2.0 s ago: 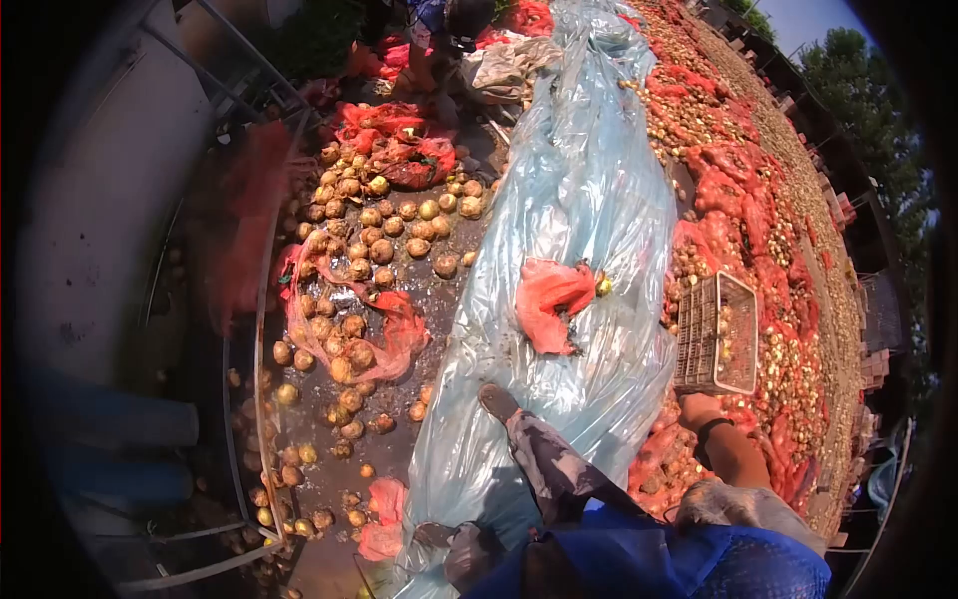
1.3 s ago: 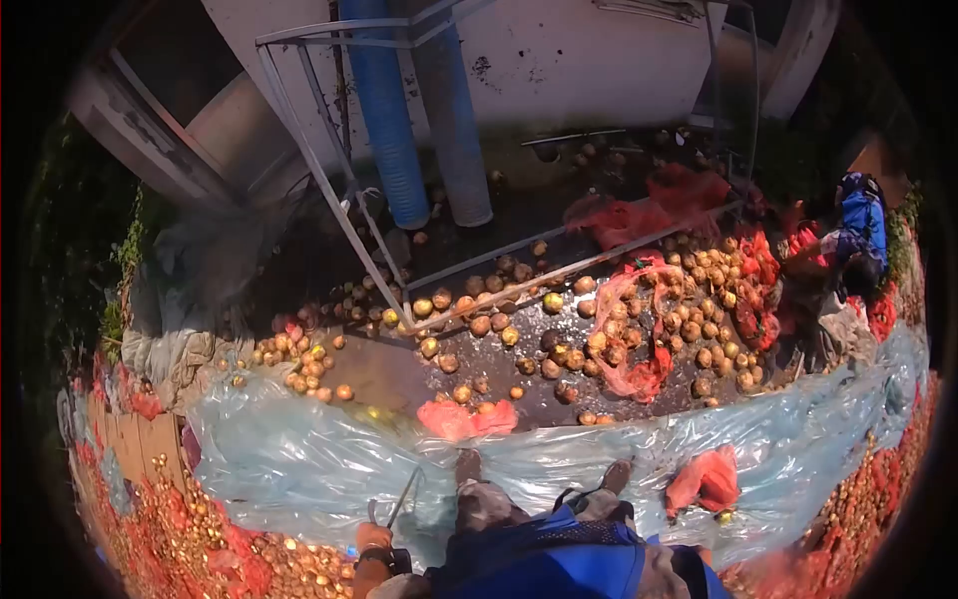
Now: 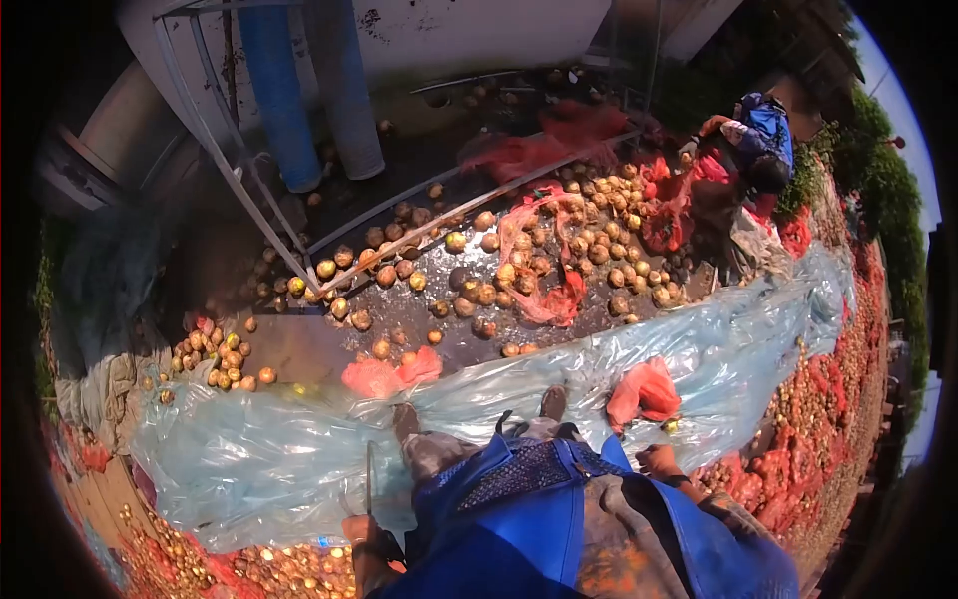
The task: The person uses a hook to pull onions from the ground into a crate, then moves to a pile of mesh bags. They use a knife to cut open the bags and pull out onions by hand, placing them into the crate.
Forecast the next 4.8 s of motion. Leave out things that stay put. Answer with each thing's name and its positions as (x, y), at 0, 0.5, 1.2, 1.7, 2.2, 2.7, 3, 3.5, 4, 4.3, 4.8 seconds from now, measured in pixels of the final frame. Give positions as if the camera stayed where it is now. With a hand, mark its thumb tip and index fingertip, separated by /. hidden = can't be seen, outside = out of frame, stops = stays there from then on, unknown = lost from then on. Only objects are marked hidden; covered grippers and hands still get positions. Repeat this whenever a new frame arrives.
long metal hook: (370, 479) (361, 468) (364, 475) (354, 394) (387, 342) (435, 332) (387, 313) (337, 288) (344, 284) (333, 261) (339, 283)
small curved knife: (344, 503) (334, 491) (351, 510) (346, 443) (391, 404) (358, 419) (365, 427) (357, 438) (360, 436) (363, 436) (357, 442)
left hand: (372, 516)/(371, 522) (358, 509)/(361, 514) (375, 524)/(380, 526) (367, 458)/(365, 453) (407, 414)/(403, 407) (378, 430)/(373, 431) (380, 440)/(375, 436) (372, 448)/(370, 446) stops
right hand: (635, 454)/(637, 456) (628, 458)/(628, 459) (620, 426)/(619, 423) (488, 388)/(490, 386) (387, 356)/(388, 355) (448, 364)/(450, 360) (413, 346)/(412, 345) (359, 304)/(360, 301) (365, 304)/(366, 302) (357, 291)/(357, 289) (360, 302)/(360, 300)

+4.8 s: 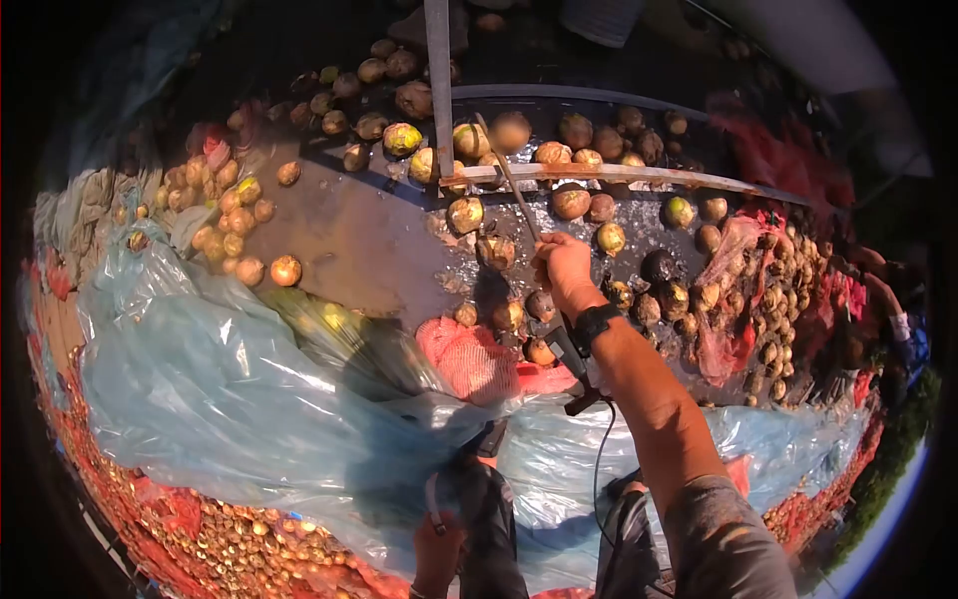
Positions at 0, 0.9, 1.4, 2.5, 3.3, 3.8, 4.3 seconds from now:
long metal hook: (513, 186) (769, 401) (792, 573) outside outside outside outside
small curved knife: (431, 497) (374, 542) hidden hidden hidden hidden hidden
pale green-brown onion: (470, 139) (763, 320) (832, 520) outside outside outside outside
left hand: (459, 532)/(451, 519) (394, 573)/(382, 562) (629, 506)/(623, 486) (737, 546)/(737, 534) (743, 514)/(743, 501) (745, 499)/(745, 485) (750, 475)/(752, 458)
right hand: (541, 244)/(540, 238) (754, 476)/(752, 470) outside outside outside outside outside

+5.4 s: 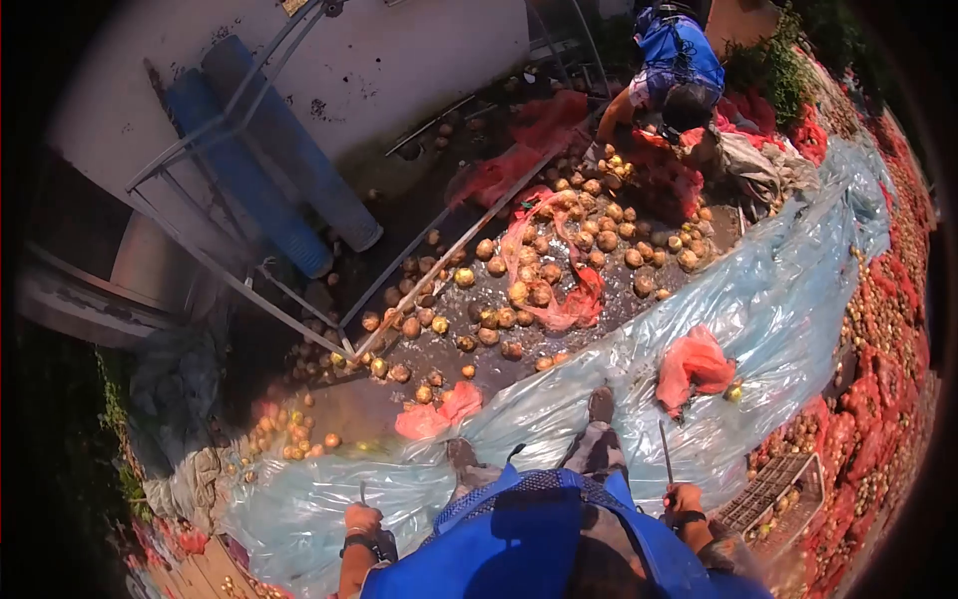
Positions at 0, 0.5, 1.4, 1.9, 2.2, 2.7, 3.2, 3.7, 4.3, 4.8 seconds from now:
long metal hook: (666, 454) (617, 347) (390, 302) (404, 323) (404, 311) (543, 323) (795, 405) (789, 513) (744, 529) (744, 528)
small curved knife: (362, 493) (393, 488) hidden hidden hidden hidden hidden hidden hidden hidden
brown onion: hidden (391, 297) (391, 297) (391, 297) (387, 285) (516, 286) (809, 329) (828, 503) (762, 524) (738, 521)
left hand: (378, 514)/(375, 514) (402, 509)/(398, 504) (453, 497)/(448, 494) (451, 497)/(446, 496) (452, 497)/(447, 495) (445, 482)/(443, 477) (475, 401)/(473, 396) (551, 381)/(546, 371) (525, 376)/(520, 368) (525, 368)/(520, 361)
right hand: (670, 488)/(668, 483) (639, 404)/(638, 406) (429, 339)/(429, 330) (426, 347)/(428, 340) (434, 346)/(435, 340) (571, 376)/(574, 371) (750, 479)/(756, 474) (749, 536)/(755, 535) (708, 543)/(711, 542) (712, 546)/(711, 545)

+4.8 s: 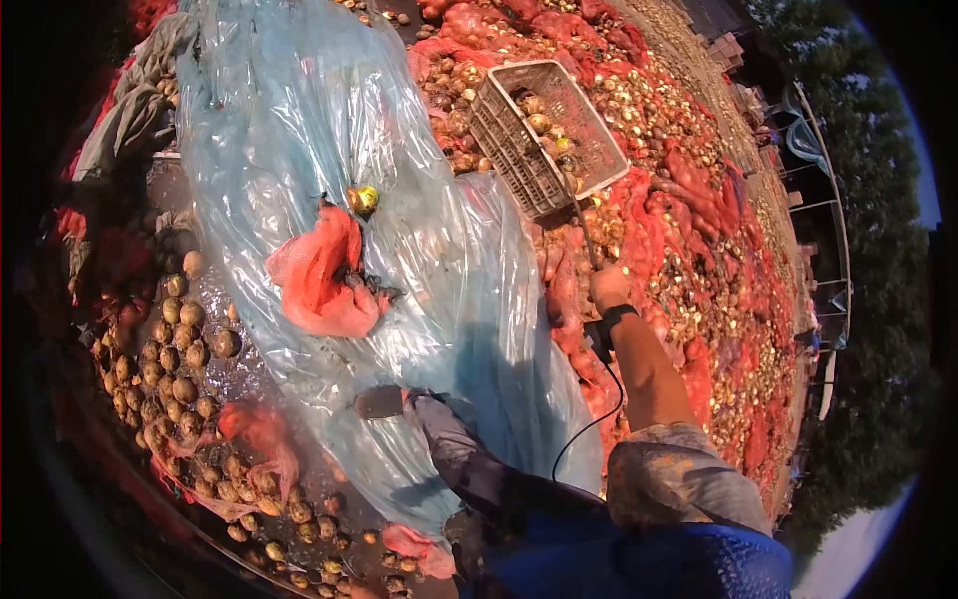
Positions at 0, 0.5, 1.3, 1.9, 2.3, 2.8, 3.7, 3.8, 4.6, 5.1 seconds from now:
long metal hook: (581, 222) (580, 290) (607, 130) (639, 130) (534, 207) (524, 213) (460, 111) (456, 134) (442, 164) (442, 164)
small curved knife: hidden hidden hidden hidden hidden hidden (374, 159) (426, 147) (447, 230) (448, 233)
brown onion: (552, 200) (536, 226) (518, 225) (506, 225) (506, 225) (506, 225) hidden hidden (526, 227) hidden
left hand: (366, 561)/(359, 562) (351, 551)/(339, 547) (299, 581)/(296, 582) (265, 553)/(259, 551) (266, 566)/(262, 564) outside (401, 170)/(393, 171) (448, 153)/(443, 155) (469, 229)/(463, 238) (452, 230)/(446, 238)
right hand: (597, 279)/(593, 276) (595, 352)/(593, 347) (609, 221)/(607, 215) (634, 170)/(633, 172) (572, 241)/(567, 236) (562, 245)/(559, 239) (505, 116)/(500, 123) (479, 122)/(475, 130) (516, 166)/(511, 172) (402, 172)/(394, 167)

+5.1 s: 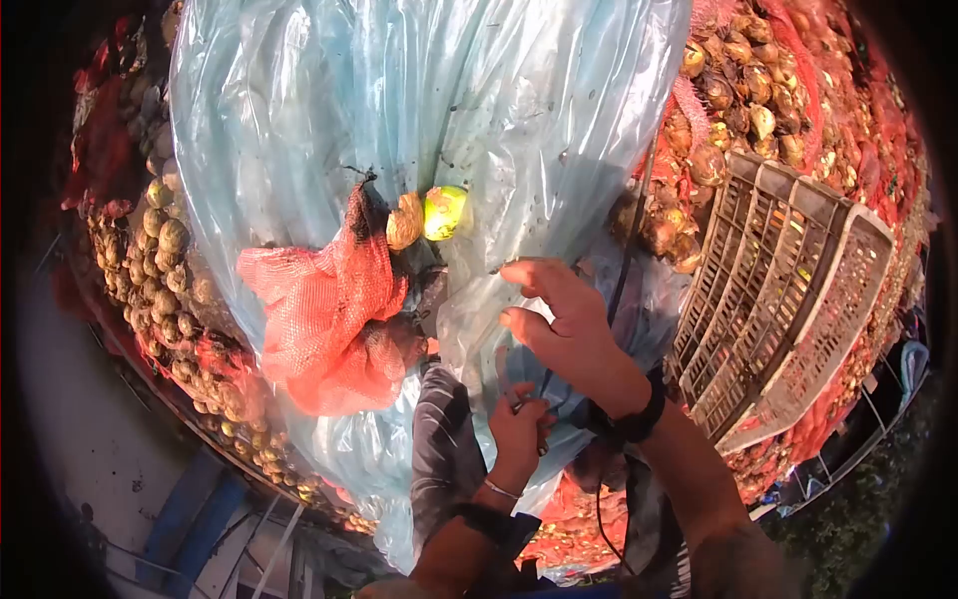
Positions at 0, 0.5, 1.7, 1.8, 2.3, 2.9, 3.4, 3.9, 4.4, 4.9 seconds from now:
long metal hook: (629, 247) (629, 247) (781, 190) (828, 204) (890, 418) (880, 295) (879, 253) (899, 293) (908, 387) (922, 340)
small curved knife: (536, 389) (490, 359) (480, 376) (478, 386) (212, 426) (126, 40) hidden hidden hidden hidden
bright yellow-green onion: (445, 213) (445, 208) (807, 310) stops
left hand: (541, 403)/(529, 388) (521, 386)/(515, 370) (505, 416)/(503, 393) (499, 429)/(499, 406) (242, 482)/(235, 449) (122, 562)/(124, 549) unknown
right hand: (519, 314)/(514, 276) (441, 239)/(439, 183) (753, 322)/(754, 333) (792, 350)/(792, 360) (847, 504)/(845, 508) (876, 369)/(880, 393) (895, 324)/(901, 338) (902, 375)/(903, 385) (888, 478)/(885, 490) (922, 390)/(917, 398)

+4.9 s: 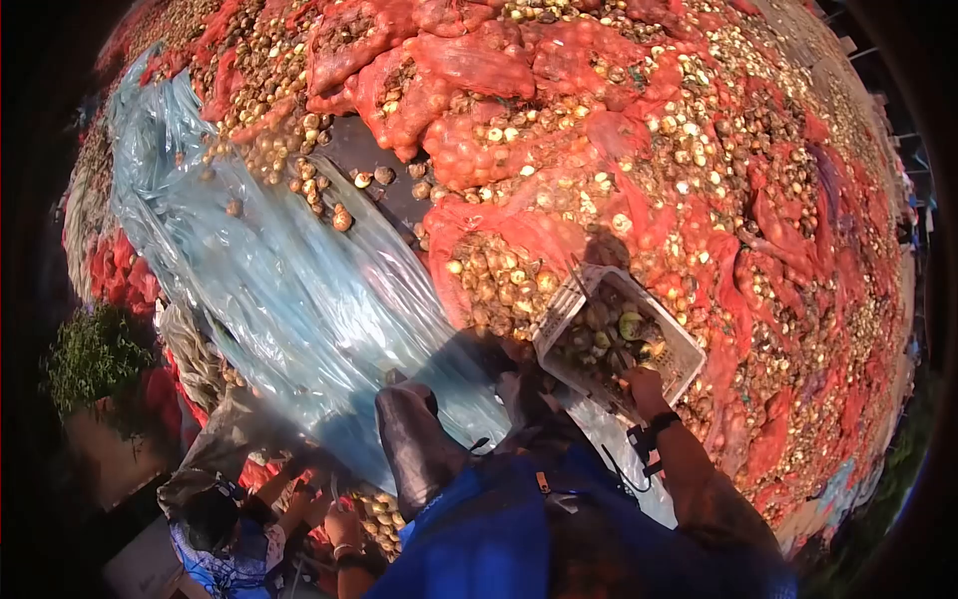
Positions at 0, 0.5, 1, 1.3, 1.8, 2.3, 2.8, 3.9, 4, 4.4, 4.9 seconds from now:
long metal hook: (614, 347) (616, 358) (600, 338) (592, 330) (595, 278) (634, 206) (636, 115) (690, 91) (686, 67) (645, 37) (628, 51)
small curved knife: (334, 487) (333, 460) (332, 432) (318, 404) (310, 373) (342, 360) (413, 282) (452, 253) (461, 247) (495, 268) hidden
left hand: (348, 508)/(345, 508) (365, 506)/(362, 502) (342, 457)/(340, 448) (326, 423)/(323, 421) (312, 404)/(312, 393) (348, 388)/(347, 381) (429, 310)/(420, 304) (472, 270)/(462, 273) (482, 262)/(472, 267) (522, 282)/(513, 288) (687, 331)/(680, 337)
right hand: (626, 373)/(625, 380) (630, 389)/(633, 393) (620, 394)/(621, 395) (613, 391)/(615, 390) (607, 327)/(607, 331) (652, 241)/(654, 243) (673, 141)/(671, 143) (717, 123)/(720, 127) (709, 101)/(711, 105) (677, 65)/(683, 67) (669, 67)/(669, 68)

